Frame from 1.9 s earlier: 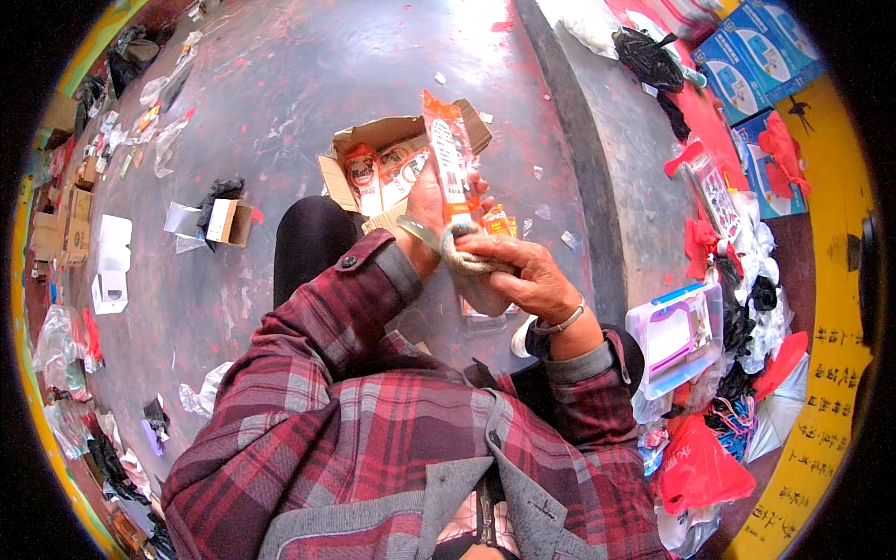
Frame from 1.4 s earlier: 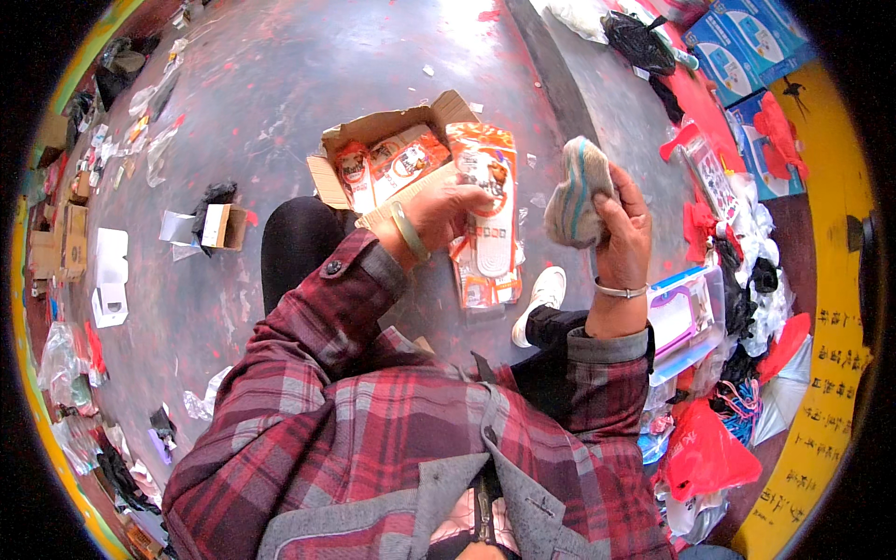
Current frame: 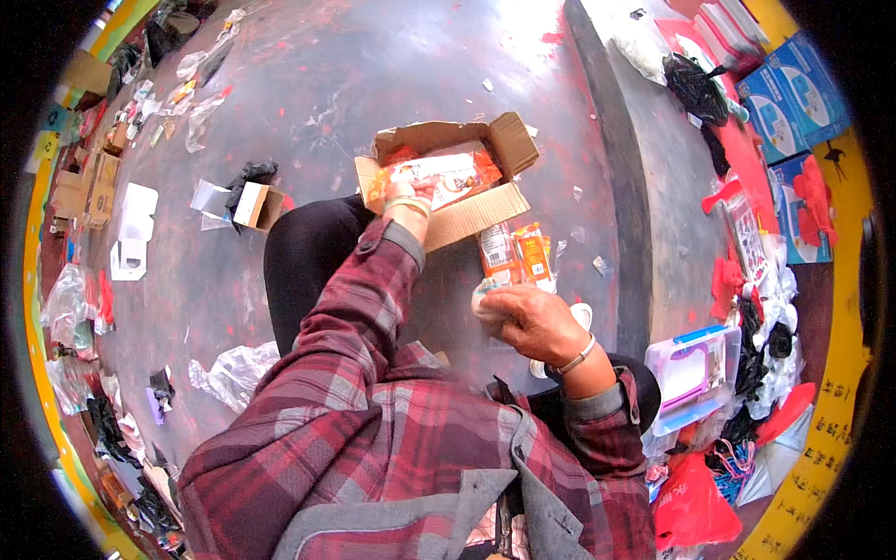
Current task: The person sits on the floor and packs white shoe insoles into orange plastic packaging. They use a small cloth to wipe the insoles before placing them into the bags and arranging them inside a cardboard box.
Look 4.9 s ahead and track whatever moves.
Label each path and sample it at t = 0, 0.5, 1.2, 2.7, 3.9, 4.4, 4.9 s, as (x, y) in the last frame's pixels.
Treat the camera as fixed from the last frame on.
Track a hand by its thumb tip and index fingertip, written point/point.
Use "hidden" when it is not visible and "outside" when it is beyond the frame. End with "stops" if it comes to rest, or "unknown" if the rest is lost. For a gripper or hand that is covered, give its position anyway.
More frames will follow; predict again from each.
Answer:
gray cloth with teal stripes: (489, 305) (485, 303) (505, 334) (537, 345) (551, 256) (535, 327) (565, 287)
orange and white insole packet: (437, 176) (453, 170) stops
orange and white insole packet: (497, 249) (497, 249) (497, 249) (497, 250) (587, 229) (538, 202) (587, 204)
left hand: (406, 170)/(410, 162) (441, 164)/(446, 162) (444, 160)/(449, 162) (496, 266)/(496, 255) (534, 219)/(570, 229) (514, 184)/(536, 178) (514, 181)/(520, 178)
right hand: (508, 324)/(488, 305) (506, 320)/(488, 304) (521, 357)/(509, 346) (539, 370)/(537, 361) (560, 281)/(549, 248) (526, 300)/(541, 261) (604, 250)/(586, 244)

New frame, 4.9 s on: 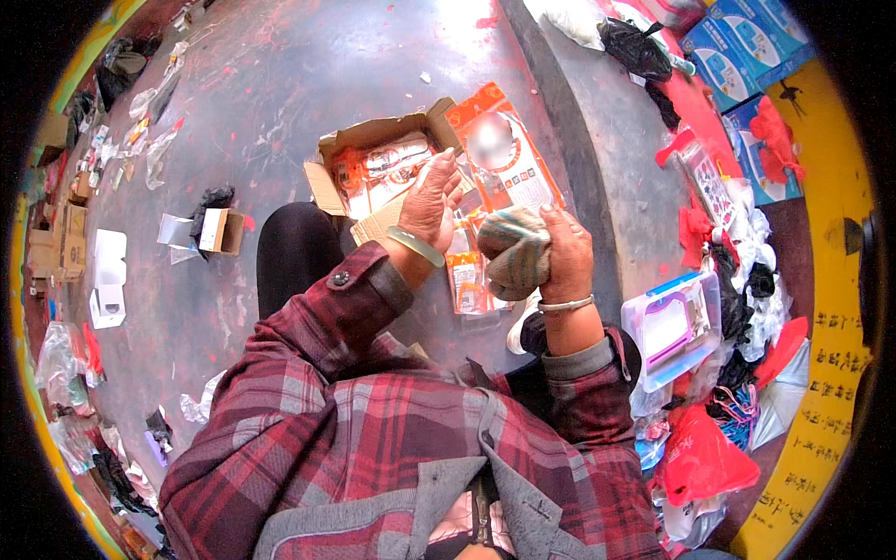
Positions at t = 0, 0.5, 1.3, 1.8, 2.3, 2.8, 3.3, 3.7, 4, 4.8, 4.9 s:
gray cloth with teal stripes: (514, 251) (502, 279) (495, 198) (451, 292) (443, 284) (446, 280) (455, 301) (478, 308) (498, 301) (511, 301) (546, 295)
orange and white insole packet: (504, 157) (446, 149) (489, 185) (388, 133) (366, 149) (397, 164) (402, 164) (384, 166) stops
orange and yellow patterned insole packet: (492, 235) (492, 235) (492, 235) (492, 235) (492, 235) (492, 235) (492, 235) (492, 235) (490, 238) (514, 188) (526, 182)
left hand: (444, 156)/(454, 155) (441, 141)/(469, 135) (468, 170)/(511, 179) (374, 123)/(402, 113) (370, 155)/(367, 145) (398, 172)/(396, 150) (399, 167)/(397, 161) (479, 235)/(478, 235) (470, 233)/(470, 226) (495, 183)/(505, 188) (494, 169)/(508, 175)
right hand: (546, 208)/(527, 205) (516, 226)/(500, 225) (516, 228)/(496, 191) (480, 297)/(451, 281) (475, 296)/(448, 280) (479, 296)/(450, 277) (482, 319)/(460, 306) (494, 337)/(482, 325) (509, 331)/(505, 321) (517, 291)/(515, 284) (546, 262)/(544, 256)

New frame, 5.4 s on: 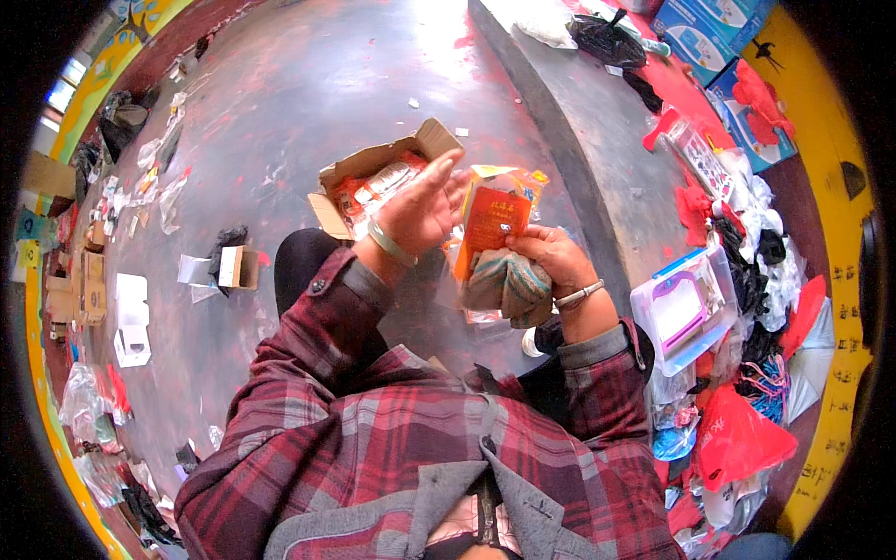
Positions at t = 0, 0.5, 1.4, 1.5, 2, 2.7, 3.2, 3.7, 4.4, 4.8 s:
gray cloth with teal stripes: (510, 286) (555, 213) (450, 230) (445, 257) (477, 271) (528, 260) (515, 175) (440, 231) (437, 297) (436, 292)
orange and yellow patterned insole packet: (494, 224) (472, 219) (425, 178) (415, 171) (430, 163) (417, 183) (475, 233) (428, 188) (339, 179) (395, 181)
left hand: (451, 167)/(478, 162) (459, 192)/(493, 200) (399, 157)/(430, 145) (379, 148)/(410, 133) (394, 147)/(428, 133) (392, 151)/(434, 145) (454, 185)/(500, 194) (398, 164)/(445, 160) (317, 153)/(338, 149) (425, 195)/(406, 167)
right hand: (509, 239)/(497, 235) (571, 185)/(558, 180) (472, 256)/(442, 232) (466, 271)/(444, 255) (478, 219)/(465, 217) (536, 208)/(523, 193) (521, 188)/(523, 148) (460, 256)/(432, 228) (461, 307)/(431, 300) (463, 306)/(433, 295)

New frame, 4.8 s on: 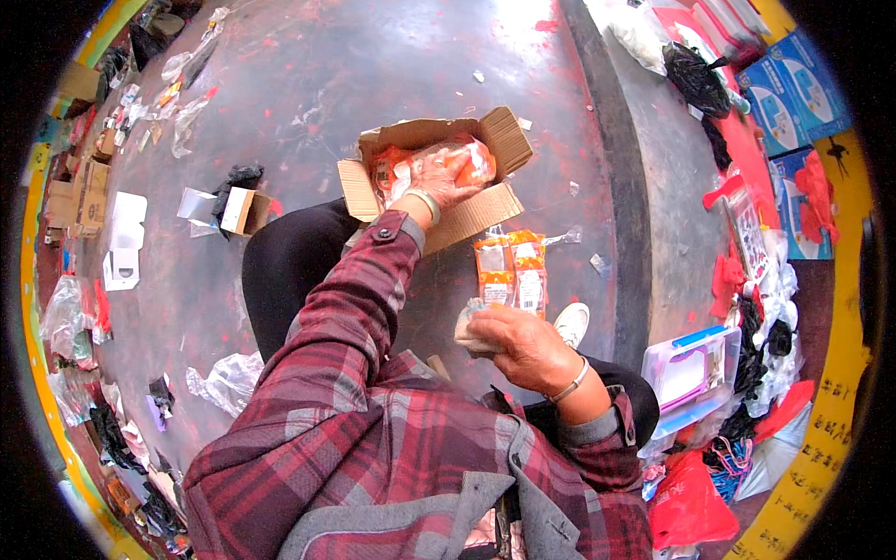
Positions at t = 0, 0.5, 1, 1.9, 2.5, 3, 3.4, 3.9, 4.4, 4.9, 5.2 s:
gray cloth with teal stripes: (476, 328) (471, 331) (488, 357) (520, 354) (518, 364) (627, 332) (613, 350) (608, 288) (538, 301) (525, 303) (564, 283)
orange and yellow patterned insole packet: (448, 165) (425, 166) (439, 172) stops
clear and orange insole packet: (493, 270) (493, 270) (493, 270) (493, 270) (503, 275) (577, 327) (592, 367) (525, 255) (440, 200) (451, 207) (457, 217)
clear plastic bag with orange border: hidden hidden hidden hidden (508, 286) (604, 397) (677, 365) (657, 533) (514, 304) (505, 290) (461, 346)
left hand: (477, 191)/(464, 152) (444, 195)/(441, 190) (503, 206)/(497, 203) (480, 316)/(476, 314) (482, 287)/(485, 286) (539, 294)/(560, 267) (521, 298)/(551, 285) (485, 224)/(509, 186) (427, 187)/(439, 148) (432, 191)/(447, 159) (443, 197)/(460, 152)
right hand: (500, 350)/(473, 331) (499, 355)/(472, 334) (507, 384)/(490, 368) (524, 381)/(523, 372) (532, 389)/(522, 379) (648, 346)/(640, 305) (639, 304)/(631, 276) (639, 246)/(628, 241) (544, 268)/(535, 263) (527, 275)/(519, 273) (584, 257)/(570, 257)

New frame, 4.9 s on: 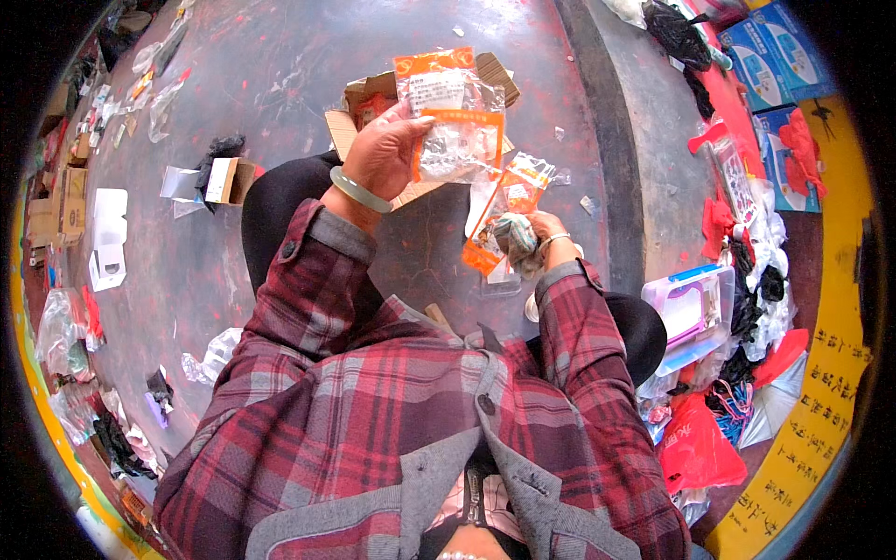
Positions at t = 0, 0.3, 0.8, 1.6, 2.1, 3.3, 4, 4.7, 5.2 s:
gray cloth with teal stripes: (517, 242) (554, 215) (574, 160) (586, 169) (553, 228) (582, 175) (569, 193) (621, 204) (630, 223)
clear and orange insole packet: (451, 116) (459, 118) (495, 147) (534, 201) (523, 163) (528, 179) (376, 124) (385, 133) (385, 133)
clear plastic bag with orange border: (501, 217) (469, 262) (469, 262) (469, 262) (469, 262) (469, 262) (469, 262) (469, 262) (483, 209)
left hand: (422, 120)/(434, 91) (436, 121)/(447, 83) (467, 130)/(502, 128) (521, 202)/(539, 165) (502, 155)/(503, 125) (503, 171)/(527, 152) (362, 118)/(365, 106) (482, 182)/(482, 173) (472, 218)/(451, 208)
right hand: (515, 214)/(508, 213) (572, 189)/(558, 190) (578, 181)/(582, 152) (595, 162)/(595, 135) (551, 178)/(550, 151) (600, 168)/(595, 138) (588, 186)/(582, 156) (647, 199)/(651, 171) (661, 226)/(656, 199)

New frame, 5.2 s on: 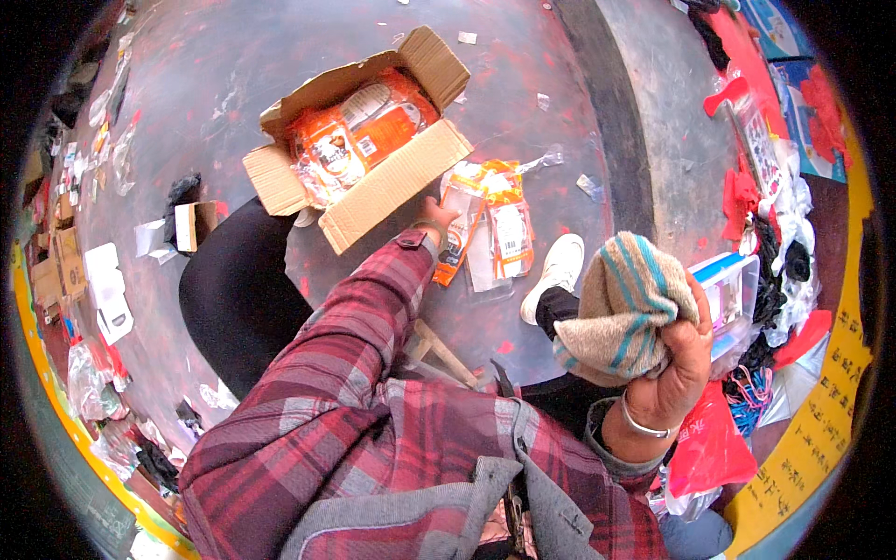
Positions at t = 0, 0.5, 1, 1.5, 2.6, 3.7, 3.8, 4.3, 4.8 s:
gray cloth with teal stripes: (624, 308) (625, 327) (587, 337) (551, 328) (573, 433) (642, 379) (652, 368) (655, 326) (648, 368)
clear plastic bag with orange border: (456, 224) (461, 231) outside outside hidden outside outside outside hidden
white insoles: hidden hidden (538, 251) (530, 262) (603, 388) (732, 327) (746, 303) (732, 249) (734, 321)
left hand: (457, 214)/(434, 202) (469, 208)/(462, 196) (524, 248)/(537, 231) (482, 257)/(505, 249) (427, 201)/(418, 199) (424, 156)/(452, 144) (422, 153)/(444, 145) (389, 148)/(410, 129) (379, 149)/(394, 128)
right hand: (669, 323)/(671, 265) (709, 313)/(671, 304) (603, 281)/(598, 253) (567, 260)/(554, 263) (665, 398)/(618, 363) (760, 348)/(731, 316) (759, 337)/(735, 297) (747, 287)/(724, 236) (743, 352)/(733, 272)

